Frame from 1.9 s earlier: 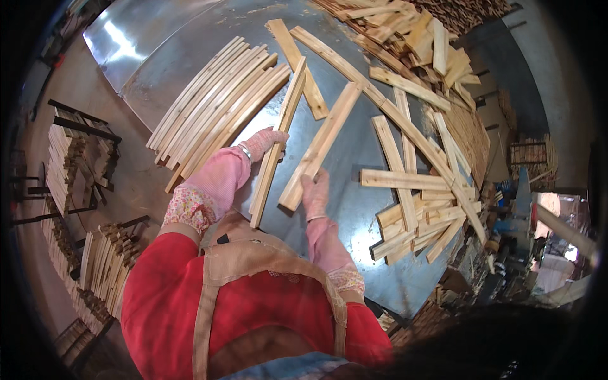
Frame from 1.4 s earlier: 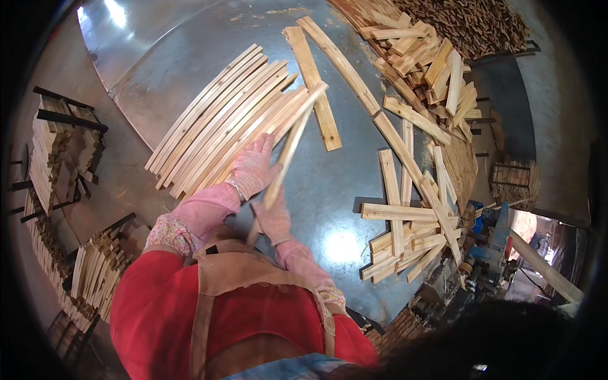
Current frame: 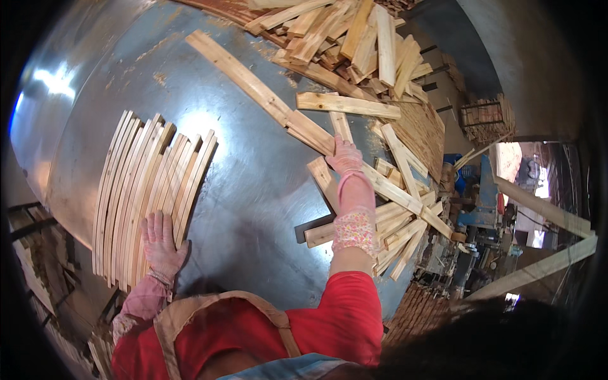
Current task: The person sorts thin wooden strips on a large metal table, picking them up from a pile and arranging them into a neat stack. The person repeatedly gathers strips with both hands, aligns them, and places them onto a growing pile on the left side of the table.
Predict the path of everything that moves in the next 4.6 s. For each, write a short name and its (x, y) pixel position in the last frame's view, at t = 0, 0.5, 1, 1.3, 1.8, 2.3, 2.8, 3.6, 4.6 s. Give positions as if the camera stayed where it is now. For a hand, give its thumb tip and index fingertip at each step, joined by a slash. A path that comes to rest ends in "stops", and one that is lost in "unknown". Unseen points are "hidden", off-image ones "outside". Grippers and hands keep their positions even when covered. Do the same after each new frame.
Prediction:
wooden strip: (239, 78) (239, 78) (239, 78) (239, 78) (249, 112) (240, 206) hidden hidden hidden
wooden strip: (328, 144) (272, 193) (223, 192) hidden hidden hidden hidden hidden hidden
wooden strip: (328, 233) (328, 233) (328, 233) (328, 233) (328, 233) (293, 219) hidden hidden hidden
wooden strip: (328, 187) (328, 187) (328, 187) (328, 187) (328, 187) (328, 187) (328, 187) (328, 187) (286, 189)
long wooden strip: hidden (346, 243) (346, 243) (346, 243) (346, 243) (346, 243) (346, 243) (358, 208) (224, 214)
left hand: (183, 243)/(166, 214) (237, 247)/(226, 222) (210, 251)/(199, 230) (190, 262)/(184, 243) (202, 264)/(191, 240) (216, 269)/(209, 258) (192, 280)/(183, 260) (285, 266)/(289, 249) (207, 216)/(231, 220)
right hand: (330, 156)/(340, 135) (268, 186)/(269, 175) (221, 195)/(222, 205) (232, 143)/(245, 130) (268, 163)/(258, 165) (278, 229)/(297, 219) (249, 249)/(263, 231) (367, 201)/(376, 203) (279, 218)/(290, 201)

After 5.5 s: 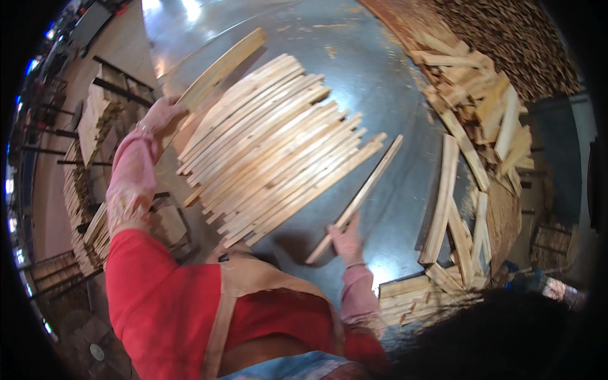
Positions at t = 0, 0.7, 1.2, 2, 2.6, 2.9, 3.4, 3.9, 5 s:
bundle of aligned wooden strips: (271, 152) (270, 157) (279, 167) (329, 9) (245, 147) (256, 150) (248, 109) (244, 82) (249, 80)
long wooden strip: (207, 82) (202, 83) (202, 83) (202, 83) (202, 83) (205, 89) (214, 57) (213, 29) (227, 85)
left hand: (184, 110)/(187, 104) (232, 101)/(236, 106) (239, 140)/(247, 125) (203, 49)/(219, 2) (202, 128)/(214, 110) (201, 130)/(203, 106) (196, 85)/(195, 68) (190, 54)/(188, 41) (231, 144)/(230, 119)
right hand: (331, 224)/(359, 209) (329, 187)/(344, 187) (341, 188)/(360, 186) (420, 126)/(446, 112) (287, 221)/(298, 212) (277, 216)/(290, 210) (265, 179)/(286, 163) (248, 147)/(272, 137) (422, 128)/(437, 126)

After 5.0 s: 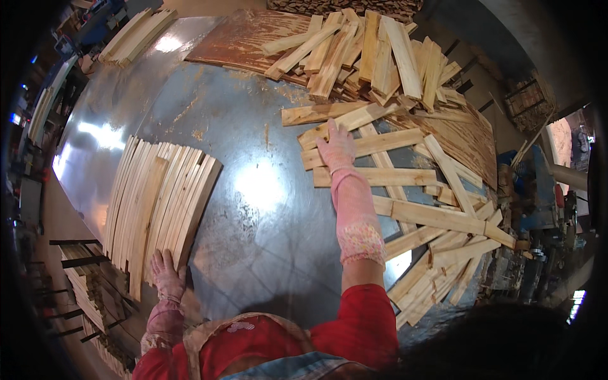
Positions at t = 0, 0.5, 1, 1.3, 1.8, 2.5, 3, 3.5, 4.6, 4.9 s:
wooden strip: (347, 123) (358, 164) (358, 239) (336, 276) (318, 268) (353, 310) (399, 245) stops
wooden strip: (366, 146) (374, 186) (370, 263) (370, 263) (366, 268) (392, 291) (340, 272) (384, 172) (410, 176) (410, 176)
wooden strip: hidden hidden (451, 284) (451, 284) (451, 284) (451, 284) (451, 284) (451, 284) (393, 226) (343, 247)
left hand: (182, 268)/(166, 251) (182, 268)/(165, 249) (187, 262)/(168, 240) (244, 293)/(242, 274) (319, 287)/(322, 278) (370, 338)/(373, 328) (279, 294)/(272, 282) (262, 313)/(258, 308) (288, 288)/(282, 281) (300, 255)/(302, 252)
right hand: (318, 138)/(332, 122) (313, 191)/(325, 179) (331, 298)/(348, 283) (325, 316)/(322, 300) (335, 310)/(333, 301) (426, 326)/(435, 315) (333, 318)/(345, 306) (381, 226)/(384, 213) (333, 210)/(357, 193) (361, 210)/(374, 196)

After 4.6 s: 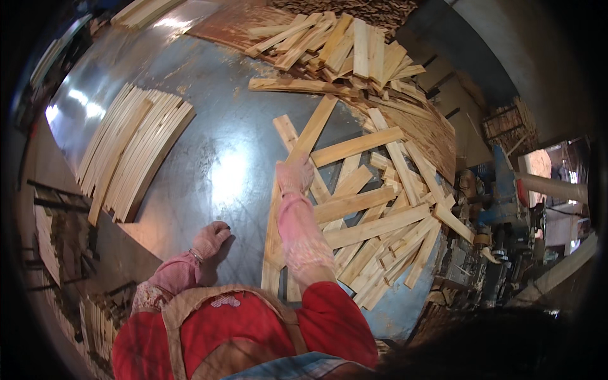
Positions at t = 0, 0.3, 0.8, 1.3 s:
wooden strip: (356, 146) (356, 146) (314, 156) (252, 177)
wooden strip: (309, 136) (267, 152) (250, 153) (200, 175)
left hand: (228, 232)/(225, 228) (243, 199)/(247, 200) (224, 204)/(228, 201) (214, 227)/(214, 228)
right hand: (278, 163)/(303, 153) (307, 170)/(321, 162) (300, 167)/(305, 160) (237, 191)/(257, 185)

